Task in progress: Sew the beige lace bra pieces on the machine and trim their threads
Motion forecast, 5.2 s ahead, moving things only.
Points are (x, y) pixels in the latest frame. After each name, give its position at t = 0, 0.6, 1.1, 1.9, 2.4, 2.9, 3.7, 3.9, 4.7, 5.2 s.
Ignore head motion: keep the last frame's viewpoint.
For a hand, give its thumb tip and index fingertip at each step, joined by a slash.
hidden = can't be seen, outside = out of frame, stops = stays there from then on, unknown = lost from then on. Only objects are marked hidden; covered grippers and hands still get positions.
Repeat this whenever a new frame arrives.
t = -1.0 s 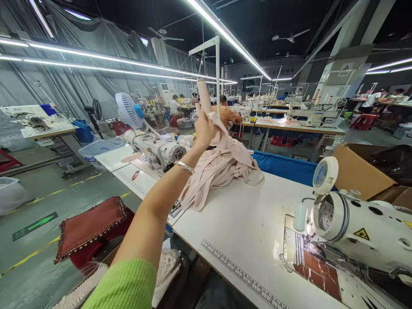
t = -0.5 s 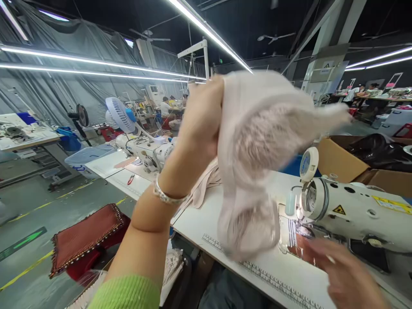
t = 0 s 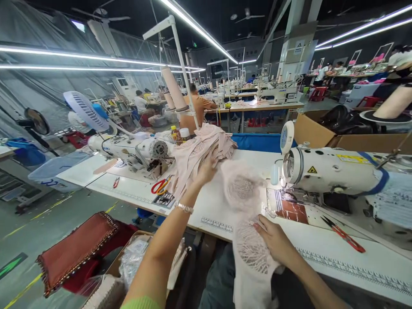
beige lace bra piece: (247, 219) (255, 225) (262, 222) (255, 226) (255, 224) (258, 221) (292, 235) (293, 235) (290, 238) (287, 238)
left hand: (225, 169)/(221, 169) (247, 224)/(252, 234) (255, 217)/(250, 235) (250, 228)/(257, 251) (256, 202)/(250, 217) (236, 186)/(237, 180) (283, 214)/(285, 216) (289, 221)/(285, 206) stops
right hand: (251, 222)/(253, 231) (265, 225)/(270, 237) (265, 214)/(269, 230) (261, 217)/(268, 234) (259, 233)/(259, 245) (273, 230)/(270, 238) (290, 203)/(292, 211) (293, 205)/(297, 213) (289, 202)/(291, 210) (289, 202)/(289, 210)

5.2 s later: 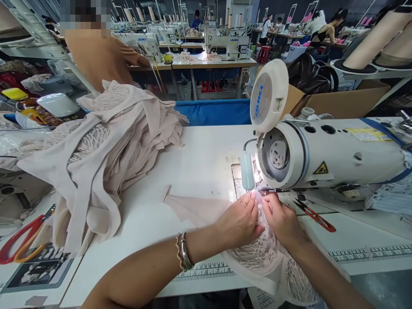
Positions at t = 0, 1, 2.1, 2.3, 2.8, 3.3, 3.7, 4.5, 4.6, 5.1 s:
beige lace bra piece: (269, 251) (268, 252) (270, 249) (271, 249) (266, 236) (260, 241) (265, 229) (263, 221) (262, 221) (262, 218)
left hand: (265, 226)/(258, 201) (263, 226)/(260, 202) (261, 220)/(254, 201) (257, 221)/(262, 205) (244, 204)/(247, 206) (258, 221)/(258, 210) (255, 215)/(257, 209) (263, 224)/(249, 215) (262, 222)/(249, 211) (261, 223)/(251, 205)
right hand: (265, 199)/(265, 206) (263, 204)/(256, 196) (264, 199)/(259, 197) (266, 200)/(262, 199) (264, 198)/(256, 197) (269, 231)/(274, 236) (286, 212)/(296, 228) (273, 203)/(256, 193) (272, 203)/(255, 195) (273, 201)/(258, 198)

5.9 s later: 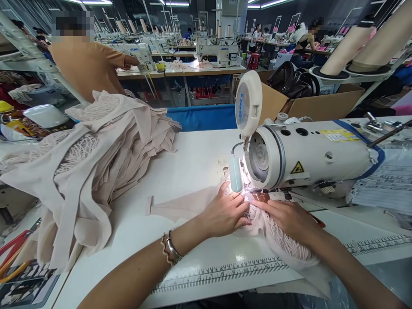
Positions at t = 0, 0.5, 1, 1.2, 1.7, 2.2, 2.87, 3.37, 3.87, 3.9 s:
beige lace bra piece: (256, 220) (256, 215) (254, 213) (253, 211) (251, 210) (248, 211) (253, 212) stops
left hand: (254, 222)/(246, 208) (253, 220)/(245, 203) (253, 218)/(244, 201) (252, 220)/(242, 196) (234, 201)/(241, 202) (232, 194)/(238, 197) (248, 216)/(248, 200) (247, 215)/(250, 200) (243, 211)/(249, 198) (243, 211)/(248, 198)
right hand: (274, 208)/(254, 204) (268, 202)/(249, 195) unknown

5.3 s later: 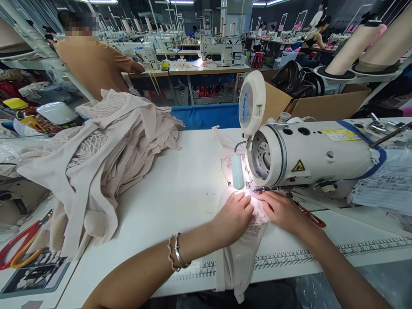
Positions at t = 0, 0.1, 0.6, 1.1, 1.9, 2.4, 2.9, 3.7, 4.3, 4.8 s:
beige lace bra piece: (254, 213) (253, 213) (253, 208) (255, 215) (256, 213) (256, 212) (257, 214) (247, 202) (243, 204) (239, 201)
left hand: (250, 213)/(250, 215) (247, 209)/(248, 214) (254, 218)/(250, 216) (256, 234)/(260, 204) (259, 223)/(260, 213) (258, 231)/(261, 199) (260, 236)/(260, 204) (265, 243)/(257, 209) (257, 241)/(255, 211) (251, 223)/(243, 208)
right hand: (265, 200)/(253, 198) (265, 200)/(255, 200) (262, 199)/(258, 198) (259, 201)/(262, 199) (274, 212)/(262, 204) (265, 200)/(265, 192) (256, 209)/(251, 210) (263, 199)/(253, 201) (268, 200)/(253, 201) (267, 201)/(251, 201)

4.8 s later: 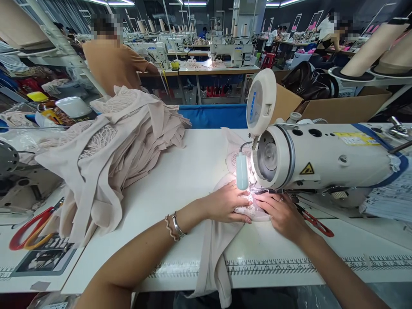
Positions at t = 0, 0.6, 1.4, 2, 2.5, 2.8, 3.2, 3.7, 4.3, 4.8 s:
beige lace bra piece: (242, 203) (241, 200) (235, 194) (231, 190) (228, 190) (233, 202) (227, 191) (226, 183) (228, 183) (225, 179)
left hand: (254, 226)/(246, 210) (255, 231)/(250, 209) (256, 227)/(249, 206) (249, 212)/(245, 211) (240, 221)/(250, 205) (213, 234)/(223, 224) (201, 177)/(213, 172) (251, 210)/(243, 212) (250, 215)/(256, 210) (239, 204)/(251, 202)
right hand: (272, 205)/(254, 203) (268, 205)/(254, 206) (266, 205)/(253, 201) (270, 203)/(252, 198) (265, 206)/(252, 203) (261, 209)/(253, 211) (258, 210)/(250, 210) (261, 213)/(258, 216) (269, 205)/(257, 211) (268, 203)/(253, 200)

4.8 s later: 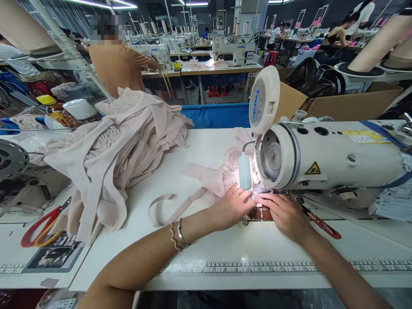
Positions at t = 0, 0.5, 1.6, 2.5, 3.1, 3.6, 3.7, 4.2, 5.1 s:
left hand: (242, 204)/(254, 202) (253, 209)/(254, 210) (255, 209)/(250, 214) (259, 205)/(259, 209) (260, 201)/(255, 207) (253, 209)/(260, 206) (251, 209)/(259, 207) (245, 205)/(251, 209) (245, 198)/(249, 200)
right hand: (272, 203)/(256, 200) (276, 200)/(265, 197) (277, 204)/(262, 205) stops

